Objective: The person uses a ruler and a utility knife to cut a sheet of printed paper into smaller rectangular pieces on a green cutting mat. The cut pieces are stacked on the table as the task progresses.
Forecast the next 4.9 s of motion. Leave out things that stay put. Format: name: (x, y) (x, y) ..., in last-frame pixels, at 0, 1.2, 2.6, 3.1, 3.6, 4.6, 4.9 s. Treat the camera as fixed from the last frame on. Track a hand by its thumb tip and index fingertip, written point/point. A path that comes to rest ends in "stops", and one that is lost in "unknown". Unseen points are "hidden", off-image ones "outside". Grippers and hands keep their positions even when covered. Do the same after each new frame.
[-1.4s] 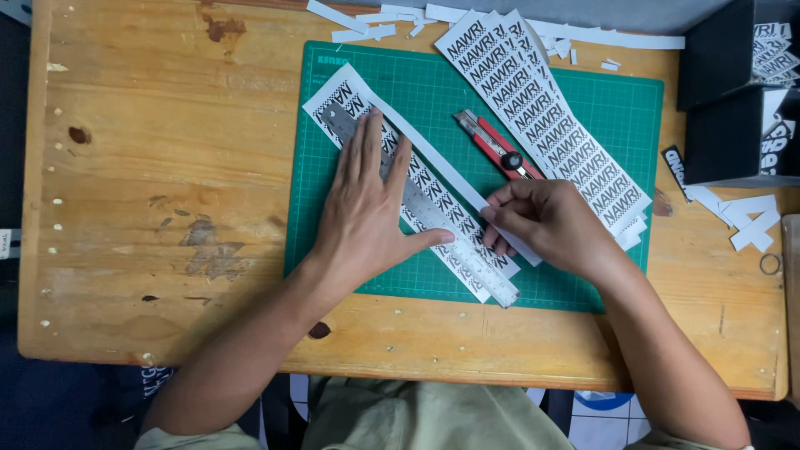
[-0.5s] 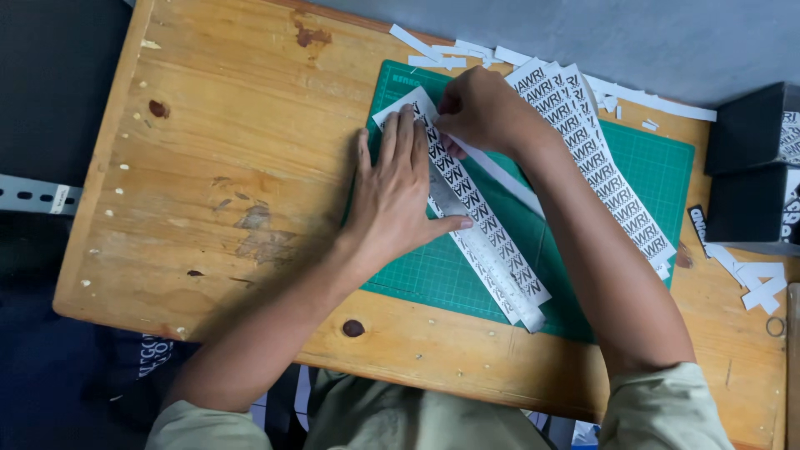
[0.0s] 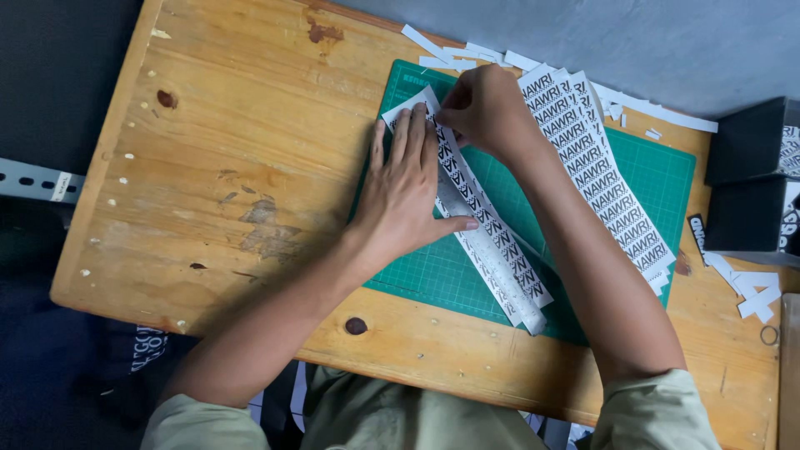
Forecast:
red utility knife: (559, 190) (559, 190) (559, 190) (559, 190) (559, 190) (573, 185) (581, 220)
long white paper offcut: (490, 194) (505, 211) (453, 186) (478, 148) (574, 70) stops
left hand: (479, 225)/(431, 123) (487, 221)/(432, 138) (489, 221)/(432, 130) (489, 214)/(434, 118) (488, 182)/(468, 113) (473, 229)/(487, 176) (474, 227)/(466, 165)
right hand: (439, 118)/(446, 120) (440, 92)/(438, 92) (441, 80)/(446, 85) (555, 60)/(549, 68) (689, 103)/(685, 102) (556, 198)/(578, 176) (545, 234)/(571, 223)

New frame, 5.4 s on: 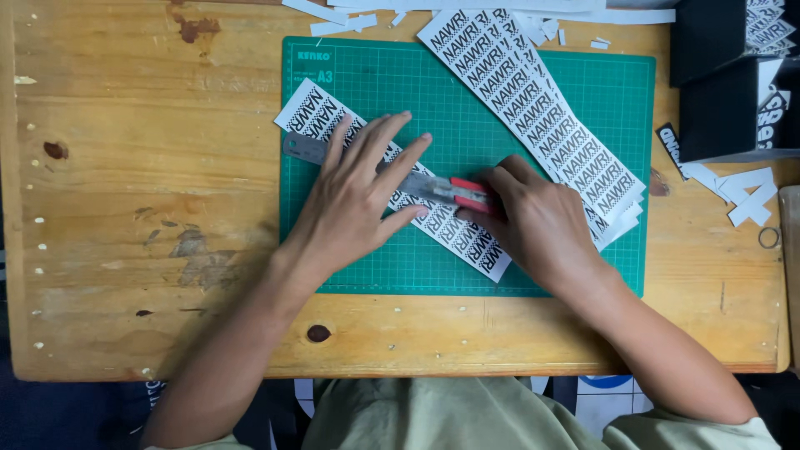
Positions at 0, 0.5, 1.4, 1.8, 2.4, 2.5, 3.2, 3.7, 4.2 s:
steel ruler: (412, 184) (466, 144) (472, 149) (457, 151) (436, 161) (438, 159) (454, 153) (435, 169) (437, 168)
red utility knife: (485, 200) (542, 171) (518, 179) (500, 186) (484, 193) (489, 188) (506, 181) (476, 195) (503, 150)
printed NAWRI sticker strip: (398, 181) (406, 179) (329, 203) (340, 202) (334, 217) (333, 218) (326, 208) stops
left hand: (424, 210)/(427, 137) (447, 209)/(391, 91) (359, 166)/(349, 143) (402, 180)/(418, 135) (381, 196)/(413, 155) (381, 202)/(410, 155) (380, 201)/(424, 169) (386, 198)/(422, 162) (478, 221)/(417, 138)
right hand: (457, 211)/(475, 178) (521, 188)/(553, 193) (493, 196)/(481, 141) (490, 201)/(468, 148) (472, 212)/(462, 174) (478, 206)/(467, 169) (494, 207)/(484, 186) (471, 214)/(462, 179) (487, 165)/(490, 144)

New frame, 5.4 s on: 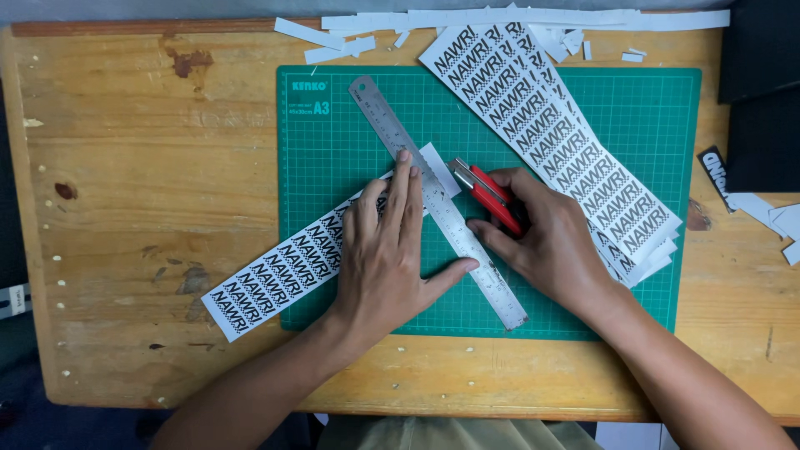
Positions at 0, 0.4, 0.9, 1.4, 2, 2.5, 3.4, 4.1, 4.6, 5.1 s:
steel ruler: (439, 202) (439, 202) (439, 202) (439, 202) (439, 202) (439, 202) (439, 202) (439, 202) (413, 222) (412, 219)
red utility knife: (494, 201) (493, 201) (492, 199) (491, 198) (491, 195) (490, 183) (445, 177) (509, 195) (492, 184) (486, 190)
left hand: (480, 258)/(417, 171) (480, 258)/(417, 171) (481, 256)/(417, 170) (479, 252)/(416, 169) (478, 250)/(416, 166) (479, 254)/(425, 175) (470, 250)/(424, 183) (477, 254)/(419, 184) (445, 282)/(396, 205) (452, 270)/(395, 190)
right hand: (473, 227)/(483, 187) (473, 226)/(483, 187) (474, 226)/(484, 186) (473, 222)/(486, 186) (472, 221)/(483, 183) (489, 215)/(483, 156) (457, 207)/(439, 153) (513, 223)/(511, 175) (489, 200)/(494, 158) (485, 206)/(488, 165)

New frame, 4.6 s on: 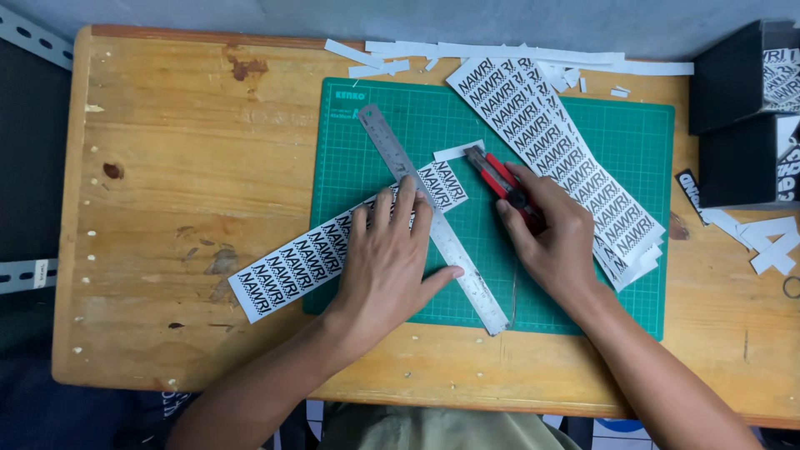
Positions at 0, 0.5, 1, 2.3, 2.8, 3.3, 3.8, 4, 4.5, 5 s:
steel ruler: (432, 219) (433, 215) (437, 210) (439, 199) stops
short white paper offcut: (459, 150) (457, 149) (462, 117) stops
left hand: (460, 275)/(420, 201) (467, 263)/(421, 187) (470, 258)/(424, 182) (473, 245)/(426, 169) (470, 241)/(428, 167) (470, 242)/(429, 167) (470, 243)/(429, 168) (469, 244)/(430, 168) (471, 244)/(430, 170) (470, 237)/(432, 179)

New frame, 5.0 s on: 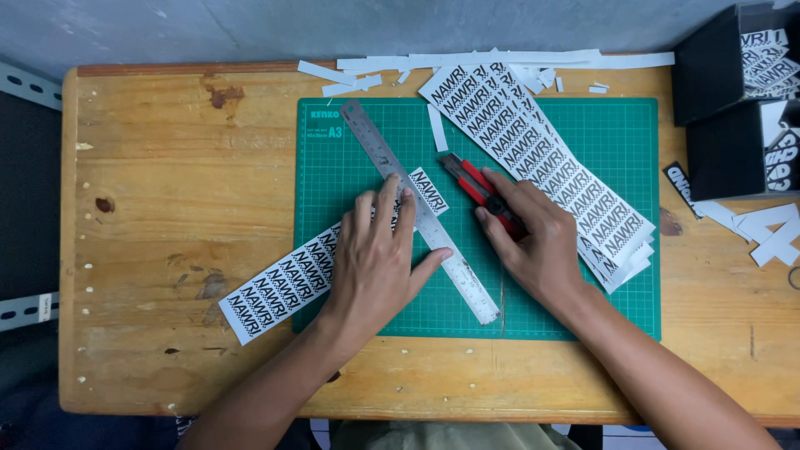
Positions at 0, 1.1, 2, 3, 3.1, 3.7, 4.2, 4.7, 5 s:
red utility knife: (482, 195) (484, 195) (483, 196) (483, 196) (483, 196) (483, 195) (488, 197) (436, 203) (431, 201)
left hand: (452, 248)/(410, 192) (452, 249)/(411, 195) (454, 253)/(409, 192) (455, 249)/(408, 192) (455, 249)/(408, 192) (454, 251)/(415, 202) (449, 247)/(412, 204) (438, 254)/(412, 210) (439, 255)/(411, 212)
right hand: (482, 210)/(487, 170) (481, 211)/(489, 170) (482, 211)/(487, 171) (482, 212)/(487, 170) (481, 211)/(488, 171) (481, 211)/(486, 171) (486, 219)/(490, 169) (448, 233)/(430, 180) (444, 232)/(422, 180)

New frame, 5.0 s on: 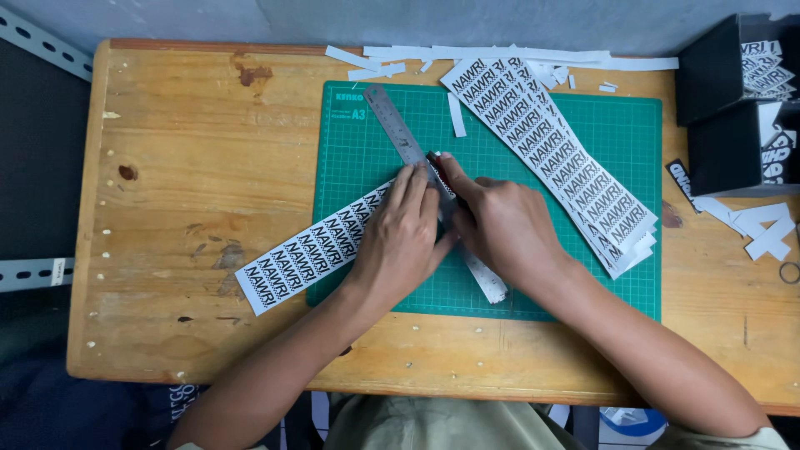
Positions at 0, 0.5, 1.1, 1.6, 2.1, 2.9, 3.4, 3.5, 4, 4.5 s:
red utility knife: (451, 184) (450, 187) (522, 224) (508, 195) (562, 210) outside outside outside (643, 215) (507, 208)
small NAWRI sticker: hidden hidden (450, 164) (461, 161) (514, 164) outside (772, 70) stops
left hand: (456, 237)/(433, 193) (457, 235)/(434, 197) (467, 229)/(436, 188) (464, 224)/(448, 169) (482, 239)/(521, 173) (690, 220)/outside (691, 147)/(772, 77) (690, 150)/(781, 77) (505, 234)/(510, 203) (449, 237)/(408, 173)
right hand: (462, 215)/(444, 163) (465, 218)/(446, 166) (538, 251)/(513, 199) (500, 210)/(498, 173) (552, 224)/(552, 184) (798, 225)/outside outside outside (639, 233)/(627, 186) (500, 221)/(497, 180)

